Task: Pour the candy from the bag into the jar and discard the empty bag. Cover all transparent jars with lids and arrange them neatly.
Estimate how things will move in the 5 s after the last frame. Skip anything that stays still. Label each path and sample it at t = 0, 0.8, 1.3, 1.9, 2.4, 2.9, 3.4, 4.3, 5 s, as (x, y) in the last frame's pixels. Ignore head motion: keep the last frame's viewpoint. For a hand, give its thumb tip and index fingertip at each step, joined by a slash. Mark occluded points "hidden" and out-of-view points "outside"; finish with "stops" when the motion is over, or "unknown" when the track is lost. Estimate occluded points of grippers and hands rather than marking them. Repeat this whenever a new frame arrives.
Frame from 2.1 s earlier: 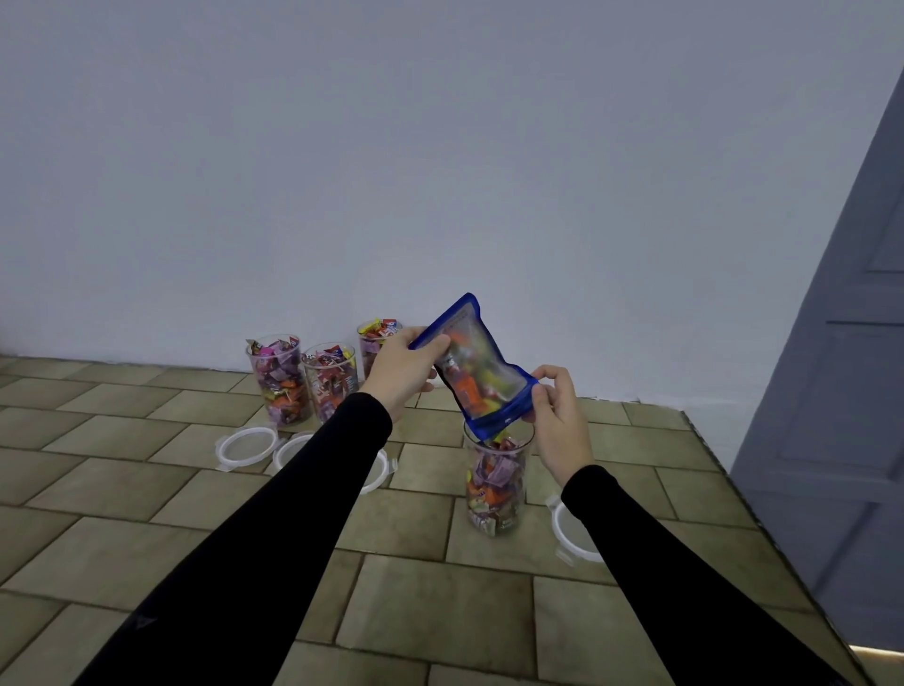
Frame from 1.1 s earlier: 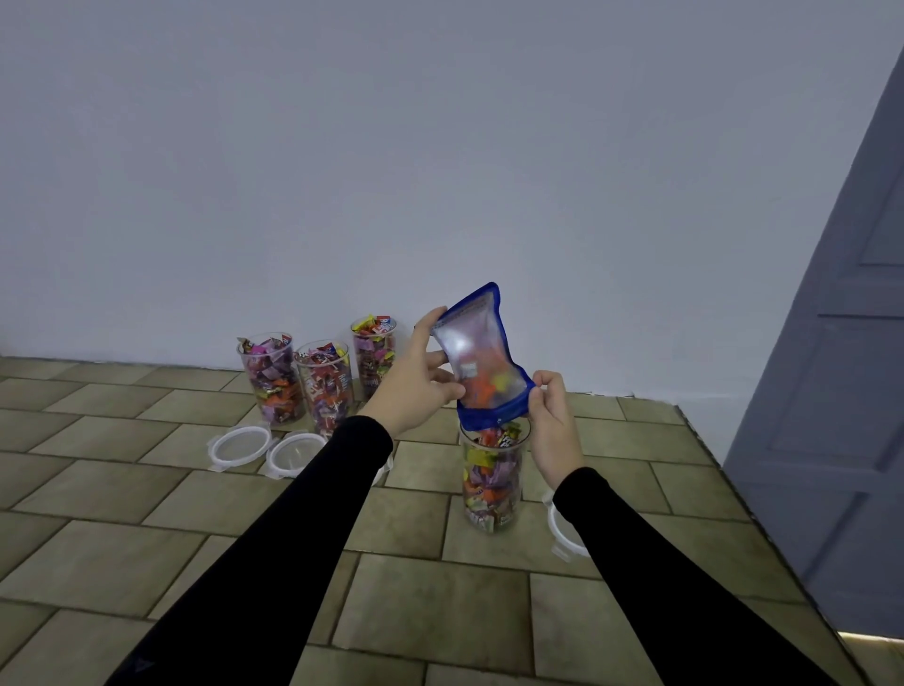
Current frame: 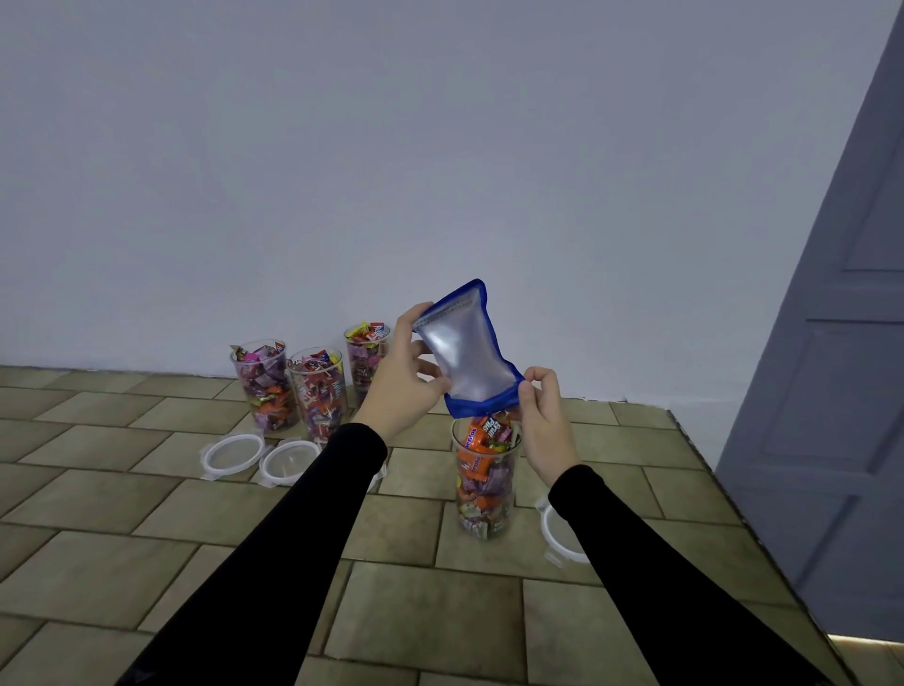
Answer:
blue-edged plastic bag: (469, 352) (465, 362) outside outside outside outside outside outside hidden
left hand: (449, 378)/(436, 303) (442, 349)/(424, 357) (34, 479)/(42, 504) outside outside outside outside outside (293, 378)/(298, 362)
right hand: (522, 379)/(514, 378) (502, 390)/(512, 370) (193, 489)/(202, 436) outside outside outside outside outside (312, 378)/(315, 352)

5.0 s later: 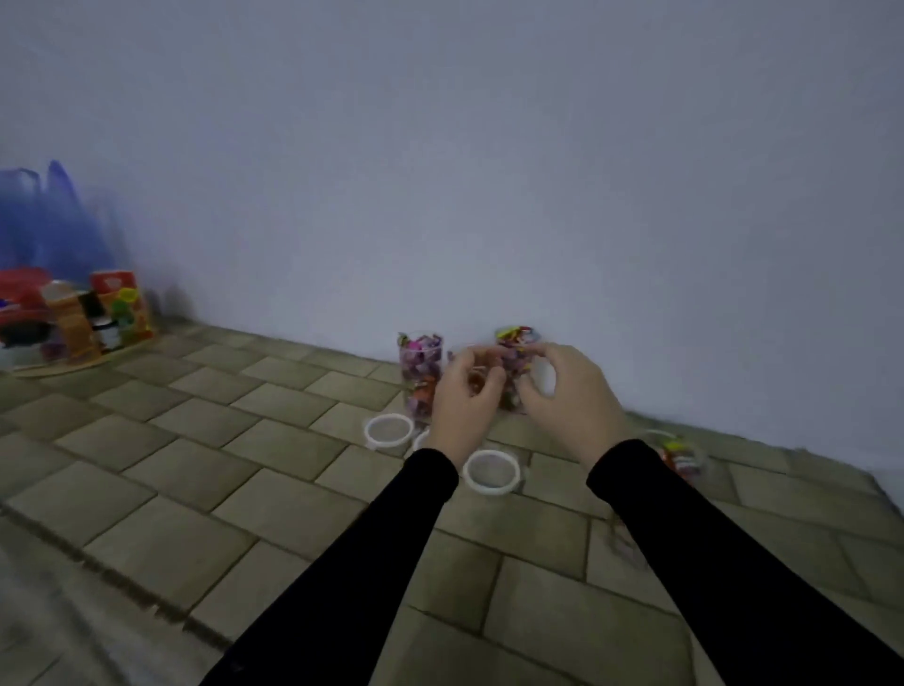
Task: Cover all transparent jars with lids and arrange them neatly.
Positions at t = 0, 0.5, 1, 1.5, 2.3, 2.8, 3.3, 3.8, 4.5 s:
clear jar with orange candy: (661, 488) (678, 501) (669, 502) (669, 500) (664, 498) (660, 496) (656, 493) (655, 494) (648, 493)
clear round clip lid: (789, 597) (789, 597) (766, 579) (761, 523) (682, 440) (674, 445) (673, 446) (668, 447) (662, 445)
left hand: (497, 370)/(504, 356) (734, 507)/(654, 419) (713, 519)/(657, 454) (713, 518)/(654, 452) (711, 521)/(665, 458) (701, 517)/(655, 451) (706, 518)/(653, 445) (703, 518)/(655, 448) (688, 521)/(640, 452)
right hand: (522, 373)/(521, 349) (760, 489)/(755, 471) (735, 585)/(738, 594) (757, 513)/(769, 537) (724, 421)/(702, 437) (720, 437)/(715, 467) (666, 435)/(670, 425) (653, 438)/(670, 411) (713, 455)/(689, 435)

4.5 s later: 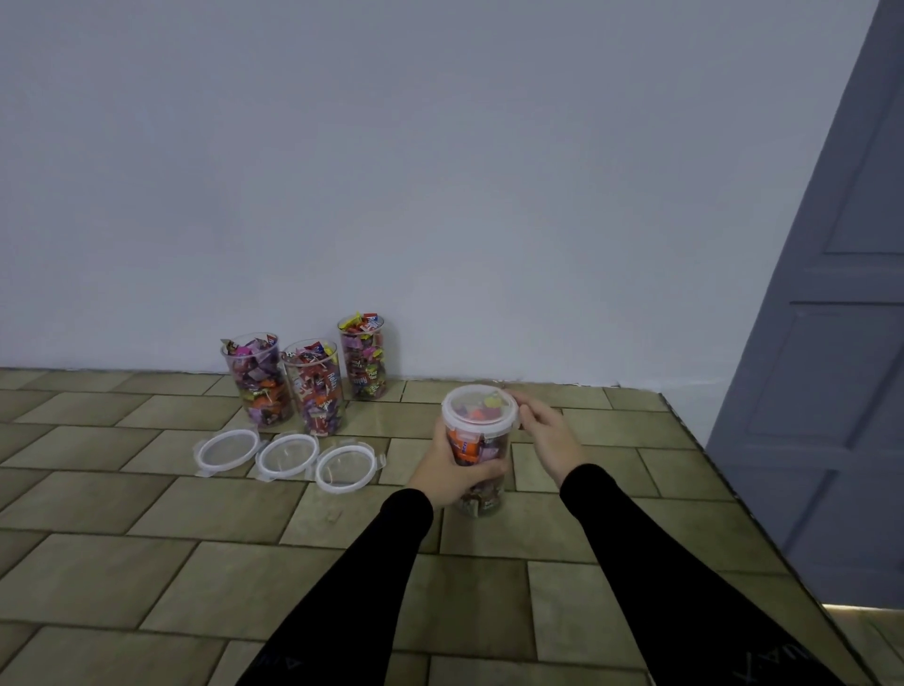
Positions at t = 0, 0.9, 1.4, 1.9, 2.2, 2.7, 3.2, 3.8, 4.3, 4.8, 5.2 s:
clear jar with red mixed candy: (315, 386) (315, 386) (315, 386) (315, 386) (314, 384) (330, 387) (339, 432) (338, 427) stops
clear round clip lid: (346, 467) (346, 467) (346, 467) (346, 467) (346, 469) (282, 418) (335, 377) (347, 387) (342, 385) (338, 384) (336, 381)
left hand: (505, 471)/(466, 418) (499, 467)/(466, 408) (470, 473)/(446, 426) (309, 469)/(332, 456) (317, 473)/(333, 469) (262, 399)/(279, 399) (325, 348)/(323, 346) (334, 362)/(335, 380) (315, 360)/(309, 369) (311, 365)/(310, 373) (322, 391)/(319, 369)
right hand: (519, 407)/(499, 394) (466, 423)/(466, 411) (433, 390)/(435, 386) (311, 393)/(337, 366) (286, 392)/(334, 353) (296, 397)/(339, 367) (325, 431)/(328, 389) (316, 432)/(327, 382) (313, 432)/(325, 390) (309, 436)/(332, 396) (312, 436)/(337, 397)

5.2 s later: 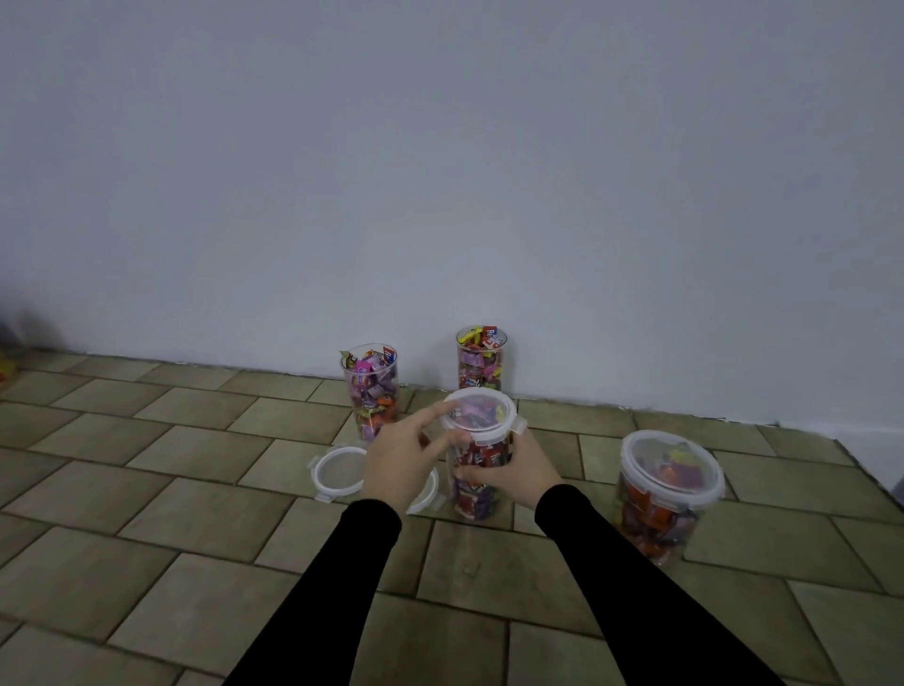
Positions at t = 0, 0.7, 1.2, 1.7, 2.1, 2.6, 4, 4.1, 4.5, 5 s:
clear jar with red mixed candy: (479, 461) (485, 464) (492, 450) (494, 429) stops
clear jar with purple candy: (373, 392) (373, 392) (373, 392) (373, 392) (376, 394) (379, 395) (395, 427) stops
clear round clip lid: (479, 414) (485, 413) (494, 401) stops
clear round clip lid: (340, 471) (340, 471) (340, 471) (340, 471) (348, 471) (345, 458) (393, 386) (394, 385) (394, 386) (388, 381)
left hand: (470, 429)/(461, 400) (520, 429)/(498, 414) (524, 432)/(513, 404) (390, 458)/(398, 454) (325, 481)/(346, 465) (321, 462)/(334, 458) (388, 360)/(379, 371) (386, 359)/(364, 353) (385, 357)/(384, 358) (343, 392)/(366, 370)
right hand: (453, 477)/(472, 428) (468, 457)/(464, 427) (479, 451)/(492, 421) (406, 444)/(435, 455) (354, 411)/(388, 396) (344, 393)/(388, 359) (358, 430)/(396, 380) (356, 431)/(398, 381) (360, 433)/(398, 384) (372, 439)/(404, 384)

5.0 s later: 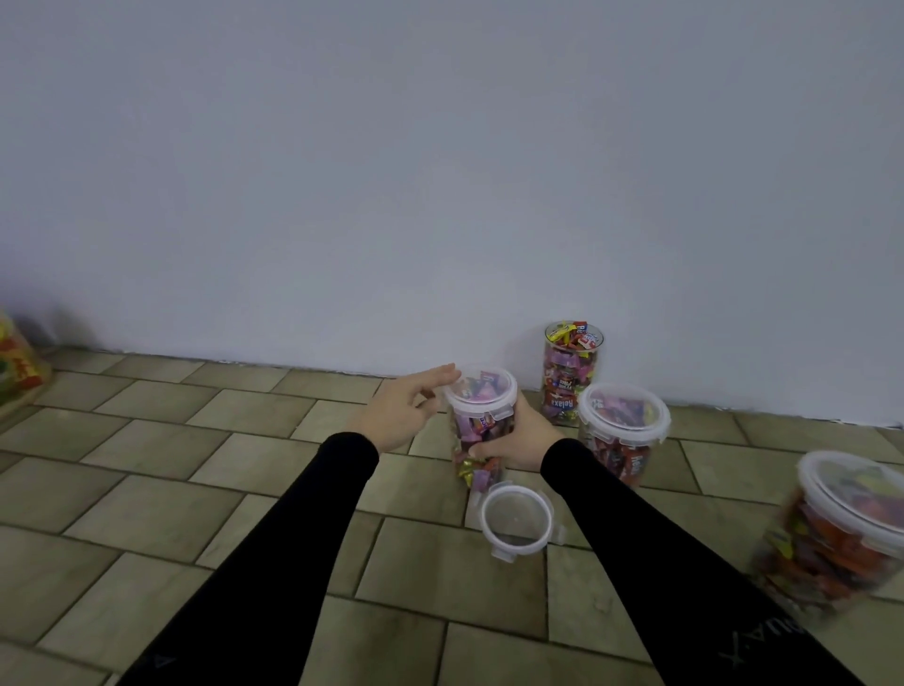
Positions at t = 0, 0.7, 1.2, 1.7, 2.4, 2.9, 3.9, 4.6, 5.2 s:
clear jar with yellow mixed candy: (569, 371) (569, 371) (569, 371) (569, 368) (570, 371) (563, 407) stops
clear round clip lid: (517, 519) (517, 519) (517, 519) (521, 523) (516, 482) (550, 391) (563, 375) (566, 371) (568, 367)
left hand: (435, 401)/(459, 376) (508, 414)/(492, 388) (477, 411)/(500, 381) (555, 547)/(523, 527) (540, 492)/(514, 491) (523, 344)/(534, 351) (560, 347)/(545, 329) (590, 393)/(572, 362) (588, 385)/(577, 362)
right hand: (472, 455)/(494, 389) (470, 460)/(491, 397) (486, 456)/(508, 406) (522, 410)/(579, 387) (546, 372)/(606, 358) (556, 419)/(577, 384) (534, 423)/(572, 389) (526, 423)/(568, 387) unknown

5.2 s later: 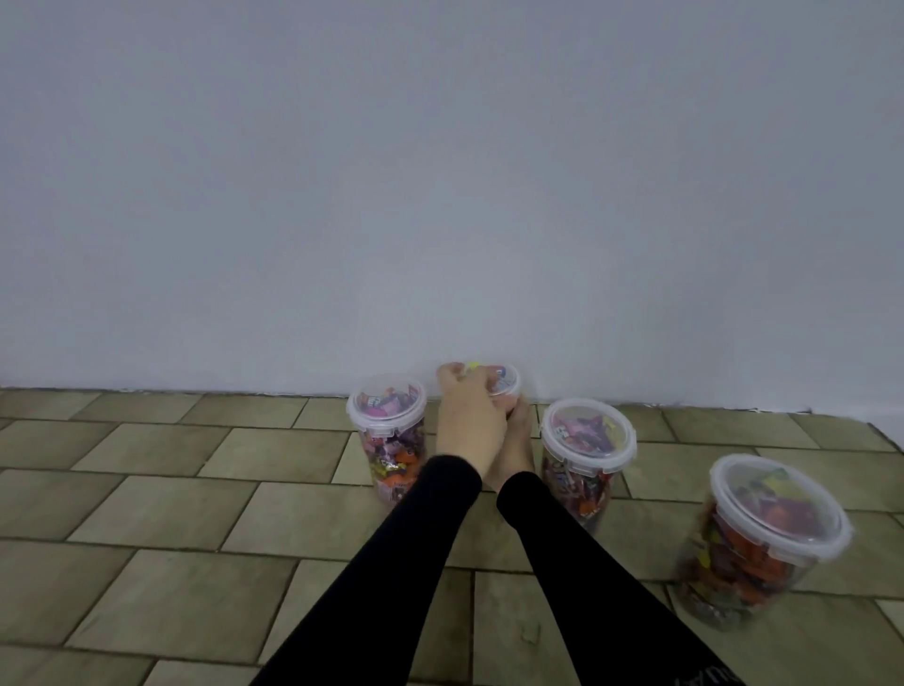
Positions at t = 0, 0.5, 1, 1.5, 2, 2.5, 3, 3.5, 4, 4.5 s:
clear jar with orange candy: (747, 556) (747, 556) (747, 556) (747, 556) (747, 556) (747, 556) (725, 546) (708, 521) (705, 464) (691, 407)
clear jar with red mixed candy: (581, 472) (581, 472) (571, 477) (570, 406) (564, 382) stops
clear jar with purple candy: (391, 446) (391, 446) (391, 446) (391, 446) (391, 446) (391, 446) (419, 452) (574, 493) (642, 458) (648, 398)
clear jar with yellow mixed candy: (487, 424) (487, 420) (495, 430) (509, 404) (506, 379) stops
clear round clip lid: (780, 506) (780, 506) (780, 506) (780, 506) (780, 506) (780, 506) (773, 501) (747, 472) (739, 418) (717, 363)
clear round clip lid: (589, 433) (589, 433) (582, 423) (577, 365) (570, 341) stops
clear round clip lid: (387, 403) (387, 403) (387, 403) (387, 403) (387, 403) (387, 403) (415, 409) (578, 441) (647, 410) (651, 360)
clear round clip lid: (487, 382) (485, 380) (492, 381) (506, 365) (506, 341) stops
left hand: (509, 399)/(498, 374) (494, 398)/(489, 374) (467, 407)/(497, 365) (500, 393)/(514, 346) (504, 373)/(514, 328) (473, 414)/(465, 358) (450, 445)/(439, 388) (576, 474)/(588, 418) (636, 472)/(653, 421) (653, 397)/(653, 380)

